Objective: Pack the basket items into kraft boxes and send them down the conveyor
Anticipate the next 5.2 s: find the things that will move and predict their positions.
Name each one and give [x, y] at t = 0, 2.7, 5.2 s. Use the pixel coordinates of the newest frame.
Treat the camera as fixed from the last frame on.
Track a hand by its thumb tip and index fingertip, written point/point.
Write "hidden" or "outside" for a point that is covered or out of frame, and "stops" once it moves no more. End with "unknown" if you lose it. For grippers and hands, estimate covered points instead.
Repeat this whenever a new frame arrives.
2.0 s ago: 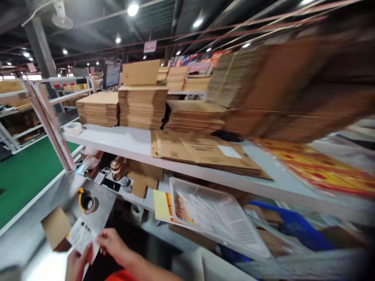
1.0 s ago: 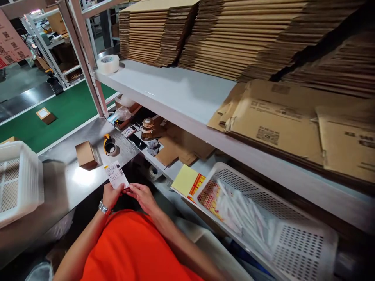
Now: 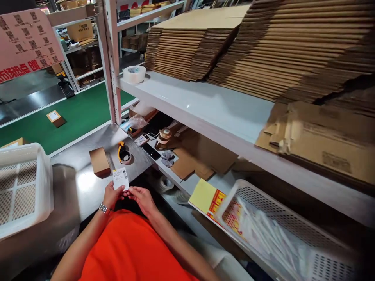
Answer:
small sealed kraft box: [100, 162] [102, 163] [72, 115]
white shipping label: [121, 180] [71, 112] [71, 112]
white perforated plastic basket: [19, 190] [19, 190] outside
left hand: [126, 185]/[121, 182] [114, 186]/[109, 173] [28, 201]/outside
right hand: [129, 188]/[127, 190] [132, 178]/[133, 176] [96, 178]/[93, 177]

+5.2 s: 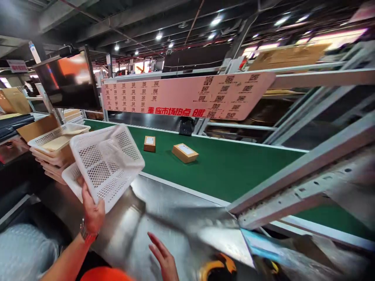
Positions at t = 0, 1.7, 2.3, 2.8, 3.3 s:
foldable kraft box: hidden [97, 204] [112, 188] [127, 173] [155, 243]

